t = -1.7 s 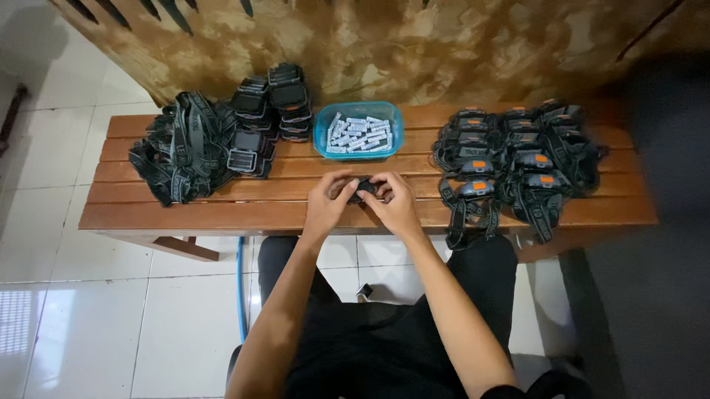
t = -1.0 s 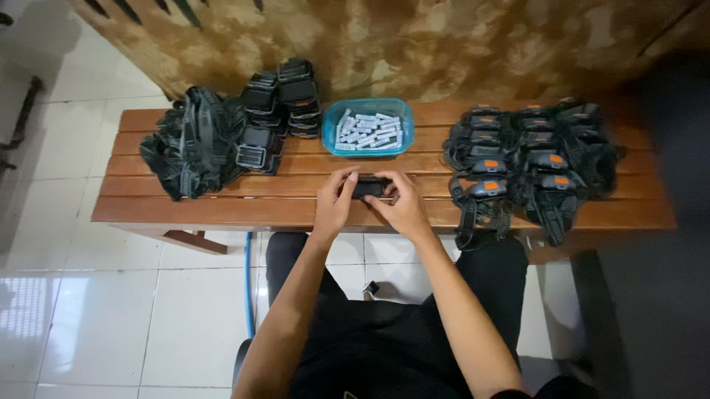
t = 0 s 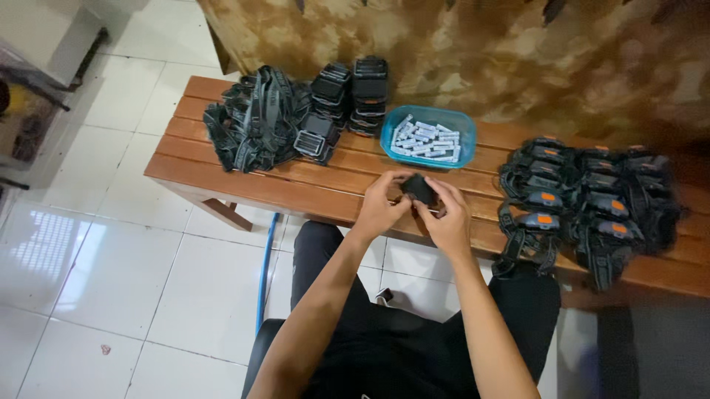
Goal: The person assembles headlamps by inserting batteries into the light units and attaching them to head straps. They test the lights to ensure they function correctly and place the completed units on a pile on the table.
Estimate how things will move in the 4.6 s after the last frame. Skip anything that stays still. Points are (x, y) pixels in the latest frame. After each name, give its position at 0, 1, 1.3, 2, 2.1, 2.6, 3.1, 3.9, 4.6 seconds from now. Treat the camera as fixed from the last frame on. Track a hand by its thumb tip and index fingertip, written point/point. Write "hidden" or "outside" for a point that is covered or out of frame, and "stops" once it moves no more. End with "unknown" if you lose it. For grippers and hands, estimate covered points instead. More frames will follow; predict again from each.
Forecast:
grey and black headlamp unit with orange button: (419, 191) (463, 196) (469, 197) (472, 197) (472, 197) (460, 194) (451, 198) stops
left hand: (408, 198)/(413, 174) (434, 200)/(443, 193) (436, 204)/(442, 201) (441, 207)/(441, 203) (442, 207)/(441, 205) (449, 214)/(449, 189) (439, 196)/(441, 191) (445, 202)/(443, 185) (447, 206)/(442, 187)
right hand: (417, 202)/(426, 177) (456, 188)/(472, 178) (463, 188)/(474, 180) (464, 189)/(476, 182) (464, 189)/(478, 182) (450, 189)/(465, 179) (440, 195)/(454, 187) (443, 191)/(448, 183) (446, 195)/(443, 192)

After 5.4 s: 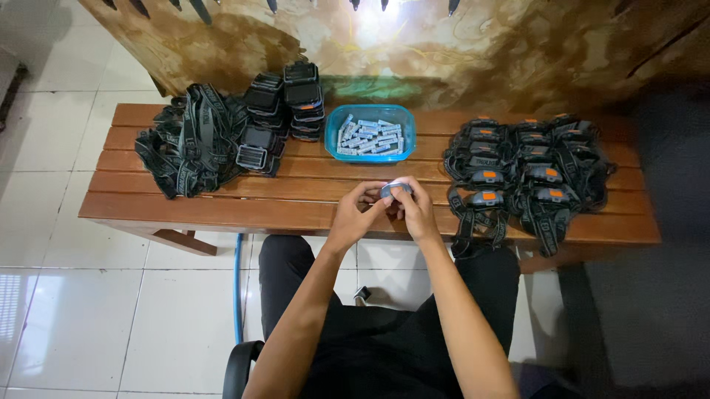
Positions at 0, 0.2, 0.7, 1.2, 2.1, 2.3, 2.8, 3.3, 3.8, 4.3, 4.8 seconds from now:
grey and black headlamp unit with orange button: (395, 191) (396, 191) (396, 190) (396, 189) (396, 189) (396, 189) (397, 191) (396, 189) (395, 190) (397, 191) (378, 178)
left hand: (394, 200)/(389, 182) (394, 201)/(389, 183) (394, 200)/(389, 183) (393, 202)/(386, 186) (393, 201)/(387, 186) (395, 201)/(387, 187) (394, 202)/(389, 184) (392, 202)/(386, 184) (392, 202)/(385, 184) (394, 203)/(389, 184) (370, 183)/(367, 173)
right hand: (395, 188)/(392, 187) (395, 187)/(392, 186) (395, 187)/(392, 185) (395, 188)/(393, 187) (393, 188)/(392, 187) (395, 188)/(393, 187) (395, 190)/(393, 185) (396, 188)/(394, 186) (395, 188)/(394, 184) (396, 189)/(394, 184) (390, 189)/(394, 171)

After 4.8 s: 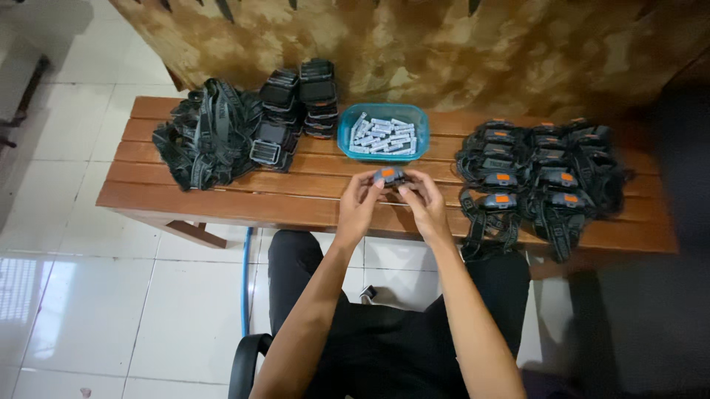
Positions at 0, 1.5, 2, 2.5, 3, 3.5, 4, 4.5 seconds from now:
dark elastic head strap with lettering: hidden hidden (180, 157) (156, 115) (343, 223) (394, 247) (381, 249) (378, 249)
left hand: (381, 182)/(378, 171) (350, 182)/(358, 175) (189, 148)/(182, 145) (154, 106)/(136, 100) (324, 194)/(346, 180) (356, 227)/(363, 215) (359, 227)/(345, 208) (340, 229)/(343, 219)
right hand: (401, 188)/(405, 171) (395, 191)/(404, 180) (403, 190)/(408, 183) (405, 192)/(407, 185) (405, 203)/(409, 182) (447, 237)/(438, 231) (410, 273)/(406, 250) (417, 269)/(424, 266)

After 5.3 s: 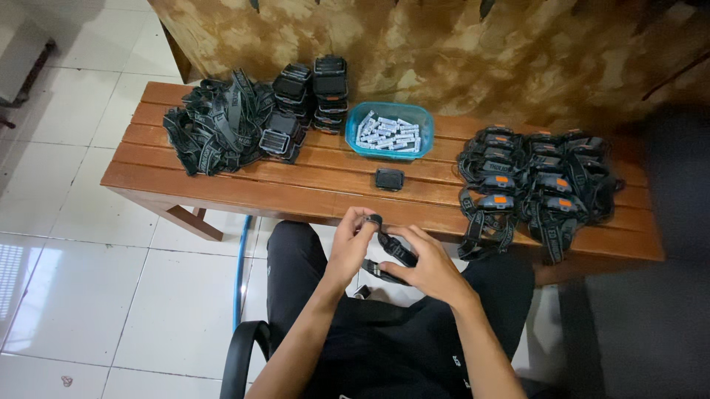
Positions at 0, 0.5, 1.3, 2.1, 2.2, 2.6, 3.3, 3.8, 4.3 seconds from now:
grey and black headlamp unit with orange button: (388, 178) (388, 178) (388, 178) (390, 182) (389, 182) (391, 183) (394, 187) (391, 186) (415, 185)
dark elastic head strap with lettering: (389, 249) (384, 225) (391, 197) (396, 206) stops
left hand: (373, 223)/(376, 216) (387, 226)/(382, 211) (377, 174)/(379, 172) (392, 185)/(390, 168) (392, 186)/(390, 168) (395, 190)/(394, 169) (393, 184)/(395, 176) (389, 178)/(391, 177) (396, 184)/(394, 176)
right hand: (380, 265)/(381, 229) (382, 242)/(389, 205) (407, 181)/(407, 182) (405, 187)/(405, 175) (406, 189)/(406, 176) (404, 192)/(403, 176) (410, 185)/(409, 174) (412, 186)/(411, 174) (404, 190)/(414, 167)

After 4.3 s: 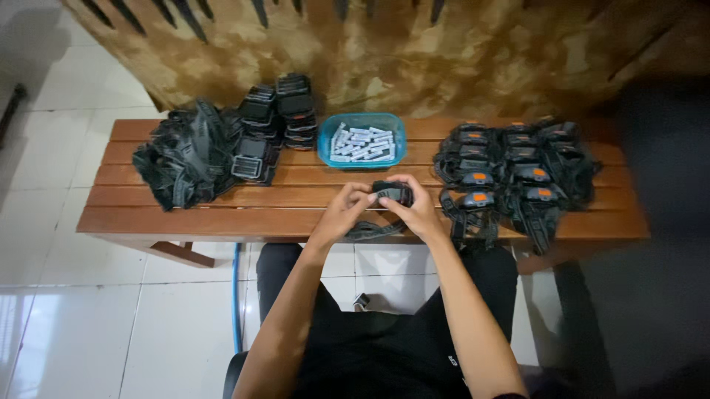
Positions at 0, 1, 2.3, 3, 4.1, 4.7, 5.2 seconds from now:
dark elastic head strap with lettering: (377, 217) (380, 219) (378, 210) (380, 212) (365, 199) (353, 192) (357, 199)
left hand: (373, 196)/(371, 186) (378, 197)/(379, 200) (376, 202)/(369, 183) (376, 208)/(376, 200) (338, 191)/(328, 179) (311, 188)/(299, 176) (320, 203)/(318, 189)
right hand: (382, 200)/(389, 175) (388, 203)/(388, 185) (406, 190)/(393, 182) (389, 209)/(388, 187) (407, 187)/(415, 171) (392, 200)/(398, 179) (395, 194)/(406, 178)

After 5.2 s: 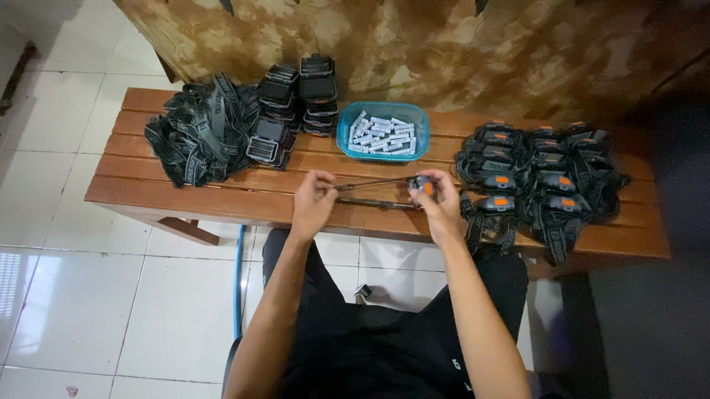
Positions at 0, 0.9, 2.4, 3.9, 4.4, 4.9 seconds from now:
grey and black headlamp unit with orange button: (423, 188) (423, 189) (416, 184) (394, 193) (394, 185) (409, 194)
left hand: (333, 194)/(332, 179) (338, 189)/(335, 177) (357, 191)/(352, 179) (397, 199)/(396, 184) (397, 197)/(384, 183) (386, 193)/(374, 176)
right hand: (412, 191)/(424, 175) (414, 188)/(426, 170) (405, 188)/(421, 171) (401, 201)/(406, 179) (402, 191)/(411, 174) (405, 194)/(409, 173)

